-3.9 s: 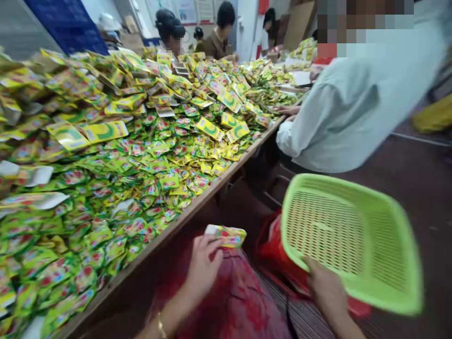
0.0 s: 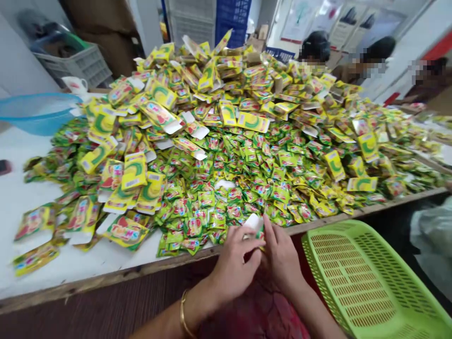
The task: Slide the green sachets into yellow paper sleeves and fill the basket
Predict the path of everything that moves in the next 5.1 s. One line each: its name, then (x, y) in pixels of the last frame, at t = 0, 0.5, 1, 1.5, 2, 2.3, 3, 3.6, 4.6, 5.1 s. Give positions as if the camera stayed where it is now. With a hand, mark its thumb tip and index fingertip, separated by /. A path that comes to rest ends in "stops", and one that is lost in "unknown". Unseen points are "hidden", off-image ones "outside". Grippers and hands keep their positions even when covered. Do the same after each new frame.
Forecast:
yellow paper sleeve: (256, 232) (259, 220) (259, 207) (259, 206) (232, 211) (232, 210) (233, 212) (235, 213) (236, 214) (244, 219)
yellow-green sachet: hidden hidden hidden (220, 192) (218, 195) (223, 190) (230, 193) hidden hidden hidden
left hand: (252, 245)/(264, 241) (215, 217)/(219, 212) (225, 176)/(225, 174) (222, 191)/(217, 197) (217, 190)/(213, 182) (221, 187)/(216, 176) (228, 188)/(228, 183) (233, 200)/(232, 207) (235, 212)/(236, 212) (239, 218)/(247, 221)
right hand: (258, 241)/(263, 215) (254, 224)/(263, 205) (255, 213)/(262, 194) (255, 213)/(261, 194) (232, 216)/(231, 196) (231, 215)/(235, 194) (230, 218)/(234, 195) (230, 218)/(236, 194) (232, 217)/(243, 192) (241, 220)/(253, 196)

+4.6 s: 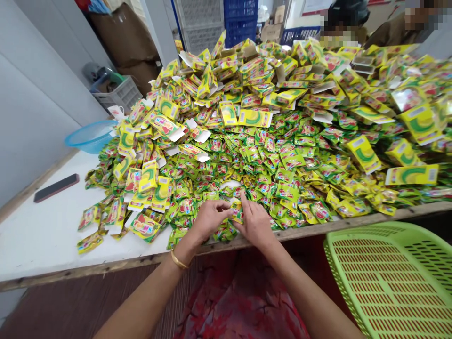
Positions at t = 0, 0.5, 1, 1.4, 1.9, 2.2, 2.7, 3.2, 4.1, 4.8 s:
yellow paper sleeve: (255, 118) (255, 118) (255, 118) (255, 118) (255, 118) (255, 118) (245, 116) (241, 108) (226, 194) (226, 200)
green sachet: hidden hidden hidden hidden hidden hidden (222, 180) (210, 181) (208, 178) (219, 194)
left hand: (235, 210)/(236, 210) (237, 216)/(246, 219) (227, 193)/(230, 194) (230, 183)/(230, 189) (237, 179)/(239, 179) (237, 179)/(238, 173) (221, 181)/(217, 182) (208, 183)/(206, 183) (208, 181)/(205, 174) (222, 191)/(227, 189)

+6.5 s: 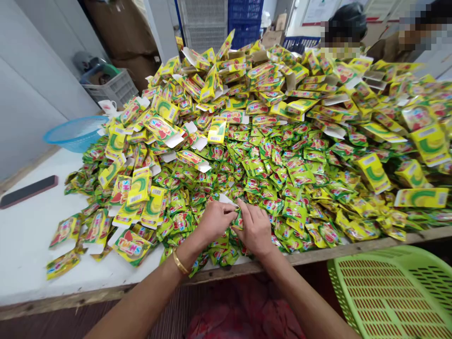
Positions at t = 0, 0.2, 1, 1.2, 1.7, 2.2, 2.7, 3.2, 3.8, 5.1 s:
yellow paper sleeve: (237, 217) (237, 217) (363, 289) (420, 321) hidden hidden hidden hidden hidden hidden
yellow paper sleeve: (194, 161) (194, 161) (194, 161) (194, 161) (194, 161) (194, 161) (192, 161) (171, 196) (172, 202) (172, 202)
yellow-green sachet: hidden hidden hidden hidden hidden hidden (211, 219) (198, 221) (210, 201) hidden
left hand: (233, 215)/(232, 225) (233, 223)/(240, 230) (253, 202)/(255, 199) (242, 201)/(244, 206) (207, 202)/(212, 205) (212, 216)/(215, 217) (204, 215)/(199, 220) (192, 213)/(189, 218) (204, 197)/(206, 200) (216, 217)/(223, 226)
right hand: (233, 221)/(239, 198) (234, 223)/(238, 200) (377, 269)/(425, 251) (318, 238)/(325, 221) (246, 230)/(244, 217) (244, 231)/(241, 219) (202, 161)/(181, 155) (203, 169)/(200, 167) (224, 227)/(222, 203) (220, 233)/(225, 206)

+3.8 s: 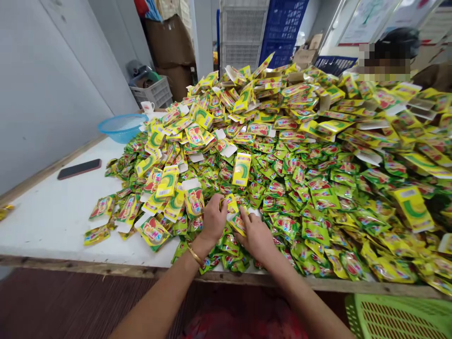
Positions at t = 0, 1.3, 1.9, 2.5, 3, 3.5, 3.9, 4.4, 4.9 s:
yellow paper sleeve: (242, 169) (242, 169) (242, 169) (242, 169) (242, 169) (242, 167) (259, 193) (252, 235) (243, 236)
yellow paper sleeve: (239, 224) (245, 231) (250, 230) (348, 294) hidden hidden hidden outside outside
yellow-green sachet: hidden hidden hidden hidden hidden hidden (226, 208) (238, 217) (234, 226)
left hand: (225, 200)/(226, 203) (235, 222)/(240, 231) (238, 229)/(233, 230) (247, 216)/(250, 214) (236, 206)/(237, 203) (237, 215)/(243, 211) (225, 202)/(222, 201) (240, 218)/(239, 217) (237, 228)/(236, 220)
right hand: (238, 233)/(240, 209) (236, 237)/(245, 212) (239, 236)/(246, 214) (318, 287)/(337, 265) (330, 254)/(335, 235) (238, 173)/(247, 157) (254, 194)/(251, 186) (251, 230)/(247, 219) (240, 247)/(243, 222)

